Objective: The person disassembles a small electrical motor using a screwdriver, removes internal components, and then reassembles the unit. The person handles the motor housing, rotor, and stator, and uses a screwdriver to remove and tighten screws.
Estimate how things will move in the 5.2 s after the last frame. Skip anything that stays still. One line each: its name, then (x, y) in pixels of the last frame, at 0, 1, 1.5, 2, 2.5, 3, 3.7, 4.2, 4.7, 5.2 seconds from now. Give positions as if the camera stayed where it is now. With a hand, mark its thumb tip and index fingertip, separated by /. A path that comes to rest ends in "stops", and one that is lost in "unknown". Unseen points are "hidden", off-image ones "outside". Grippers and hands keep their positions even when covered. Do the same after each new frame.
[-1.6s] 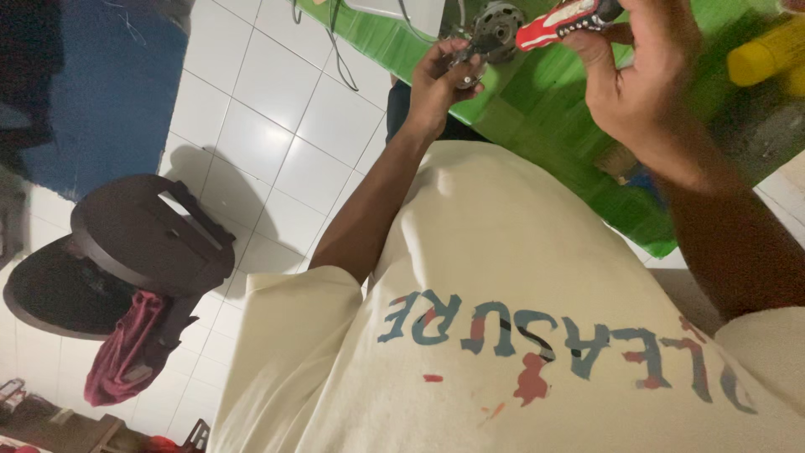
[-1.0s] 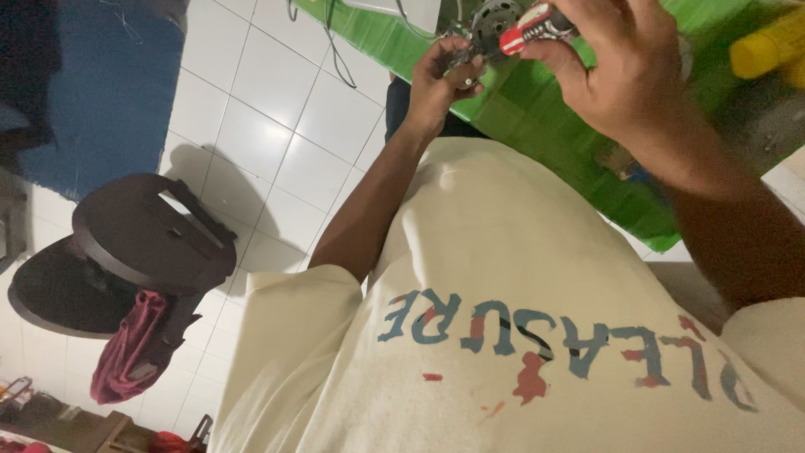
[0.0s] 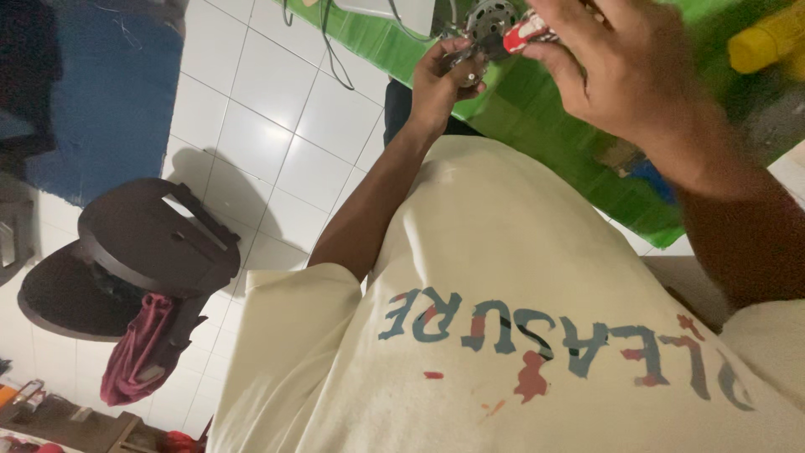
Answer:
screwdriver with stars-and-stripes handle: (528, 30) (567, 59) (576, 106) (562, 123) (567, 113) (560, 114) (561, 105) (552, 103) stops
left hand: (476, 62)/(472, 46) (482, 69)/(468, 47) (478, 83)/(471, 56) (479, 79)/(470, 50) (479, 77)/(467, 50) (481, 83)/(466, 57) (482, 75)/(461, 55) (484, 80)/(458, 57) stops
right hand: (520, 59)/outside (572, 80)/(595, 34) (589, 137)/(625, 99) (573, 148)/(600, 125) (578, 146)/(612, 105) (568, 127)/(600, 95) (579, 119)/(638, 63) (564, 129)/(601, 72) (566, 113)/(592, 66) (572, 113)/(607, 60)

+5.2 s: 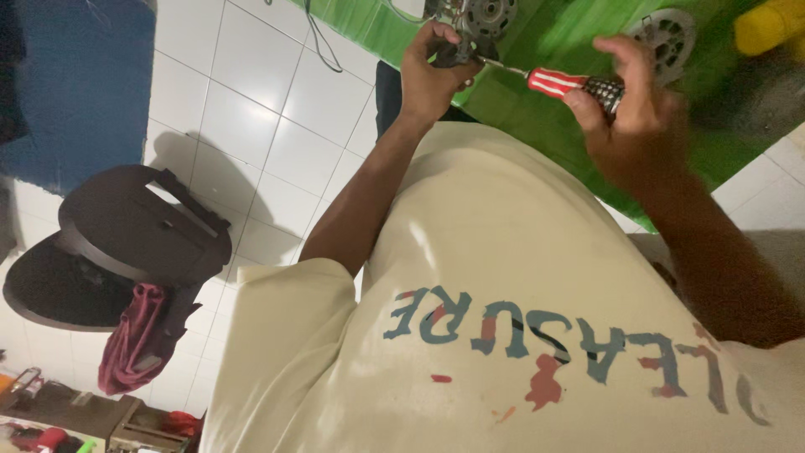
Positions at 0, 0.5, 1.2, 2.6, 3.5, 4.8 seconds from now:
screwdriver with stars-and-stripes handle: (556, 83) (563, 86) (565, 83) (559, 98) (533, 110) (492, 104)
small metal motor part with wires: (457, 52) (461, 54) (456, 54) (459, 47) (443, 46) (448, 88)
left hand: (477, 63)/(450, 42) (480, 62)/(456, 44) (480, 64)/(456, 45) (481, 65)/outside (450, 26)/(448, 15) (431, 63)/(449, 66)
right hand: (576, 97)/(612, 39) (591, 81)/(625, 35) (594, 93)/(639, 41) (562, 131)/(589, 98) (534, 133)/(552, 103) (495, 123)/(494, 100)

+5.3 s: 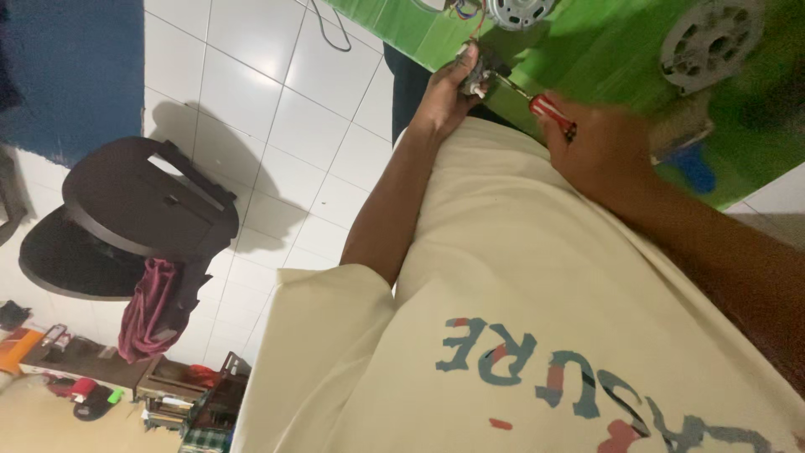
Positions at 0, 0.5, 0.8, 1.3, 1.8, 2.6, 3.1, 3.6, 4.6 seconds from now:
screwdriver with stars-and-stripes handle: (542, 106) (544, 113) (560, 110) (649, 63) (660, 57) (660, 57) (660, 57) (660, 57) (655, 50)
small metal motor part with wires: (478, 76) (478, 81) (480, 79) (494, 40) (538, 45) (532, 29) (529, 29) (530, 42) outside
left hand: (469, 49)/(483, 58) (475, 53)/(486, 64) (473, 50)/(484, 60) (486, 17)/(499, 25) (511, 21)/(532, 36) (521, 38)/outside (522, 32)/outside (513, 16)/(525, 29) (505, 15)/outside
right hand: (541, 124)/(542, 96) (546, 119)/(547, 106) (576, 121)/(580, 117) (640, 82)/(678, 60) (577, 50)/(592, 23) (562, 53)/(575, 4) (559, 53)/(572, 7) (562, 46)/(567, 25) (638, 62)/(664, 45)

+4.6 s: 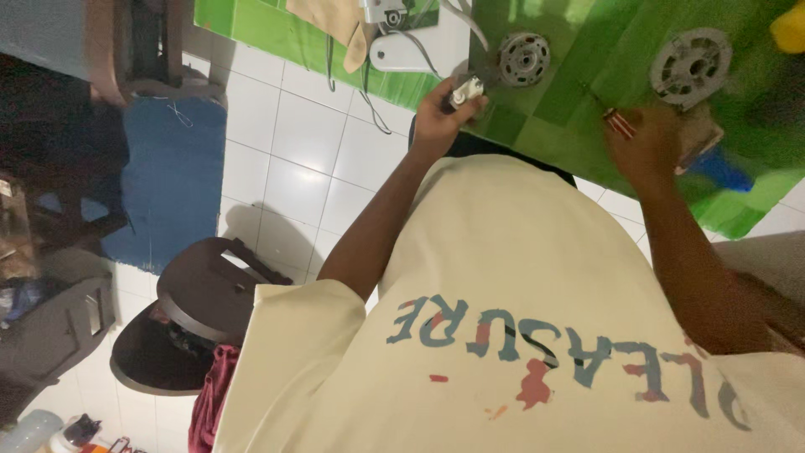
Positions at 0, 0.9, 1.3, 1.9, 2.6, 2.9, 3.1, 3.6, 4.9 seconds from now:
screwdriver with stars-and-stripes handle: (615, 120) (582, 97) (578, 102) (569, 135) (566, 134) (564, 134) (560, 132) (573, 121) (574, 91)
small metal motor part with wires: (467, 93) (474, 100) (473, 94) (482, 101) (485, 112) stops
left hand: (479, 103)/(477, 90) (470, 80)/(479, 75) (466, 75)/(478, 77) (498, 115)/(487, 82) (500, 127)/(489, 87) (498, 133)/(488, 96) (501, 134)/(489, 92) (504, 138)/(491, 104) (503, 128)/(489, 99)
right hand: (602, 130)/(622, 116) (591, 135)/(593, 114) (599, 131)/(593, 119) (573, 158)/(584, 123) (582, 144)/(590, 156) (583, 144)/(588, 139) (577, 148)/(583, 139) (581, 141)/(596, 119) (574, 107)/(613, 67)

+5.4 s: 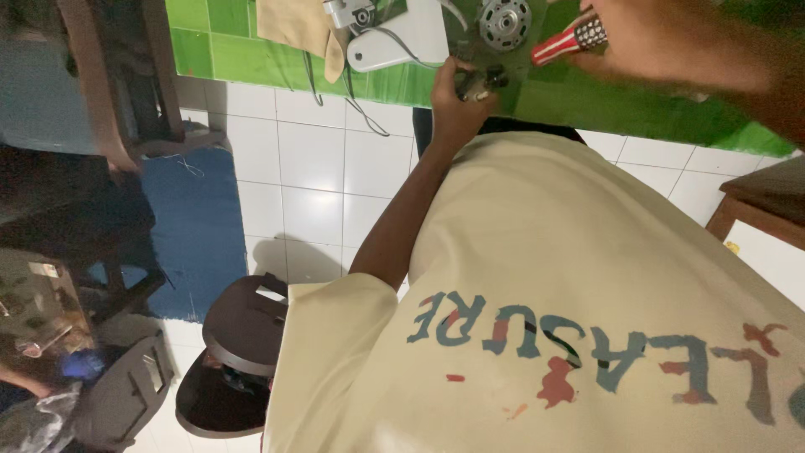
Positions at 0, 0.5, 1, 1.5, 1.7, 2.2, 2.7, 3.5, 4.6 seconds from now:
screwdriver with stars-and-stripes handle: (558, 45) (567, 46) (587, 57) (592, 46) (633, 15) (538, 38) (549, 18) (534, 28) (544, 16)
small metal motor part with wires: (475, 84) (479, 86) (500, 79) (496, 70) (496, 70) (495, 67) (480, 56) (484, 41) (484, 50)
left hand: (491, 94)/(469, 71) (493, 95)/(471, 69) (510, 90)/(491, 60) (513, 81)/(491, 49) (515, 76)/(492, 46) (521, 72)/(498, 52) (503, 59)/(485, 28) (499, 58)/(488, 22) (477, 45)/(474, 42)
right hand: (558, 63)/(601, 32) (566, 55)/(576, 4) (595, 70)/(601, 20) (601, 73)/(622, 43) (632, 46)/(650, 26) (536, 54)/(542, 23) (527, 35)/(552, 28) (511, 42)/(527, 28) (513, 42)/(517, 31)

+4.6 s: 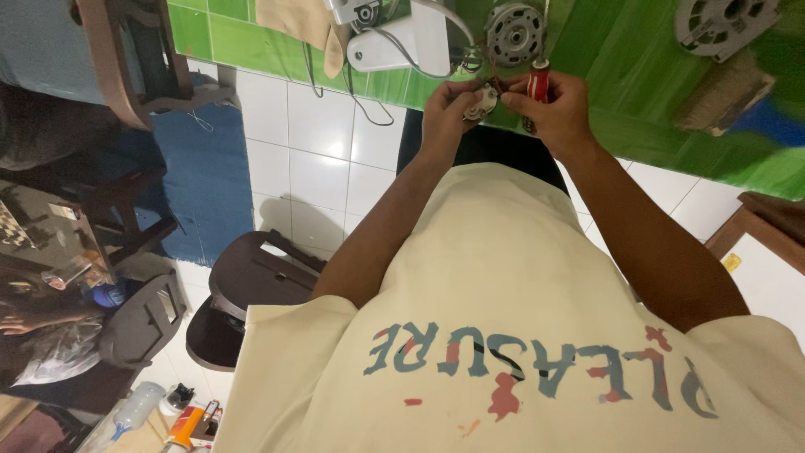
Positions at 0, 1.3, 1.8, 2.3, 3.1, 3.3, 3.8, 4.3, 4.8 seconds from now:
screwdriver with stars-and-stripes handle: (538, 78) (593, 64) (547, 88) (529, 76) (527, 77) (526, 75) (518, 66) (526, 55) (564, 54)
small metal motor part with wires: (482, 101) (474, 94) (472, 97) (466, 88) (470, 93) (468, 94) (467, 90) (470, 85) (472, 77)
left hand: (475, 94)/(474, 88) (481, 94)/(476, 79) (480, 92)/(476, 74) (475, 94)/(470, 75) (483, 95)/(475, 78) (482, 95)/(475, 79) (480, 93)/(473, 75) (482, 90)/(476, 69) (479, 82)/(473, 62)
right hand: (508, 99)/(512, 88) (559, 80)/(568, 70) (531, 94)/(548, 97) (489, 93)/(507, 91) (488, 93)/(508, 93) (488, 92)/(506, 83) (486, 90)/(496, 64) (493, 85)/(502, 64) (571, 75)/(607, 35)

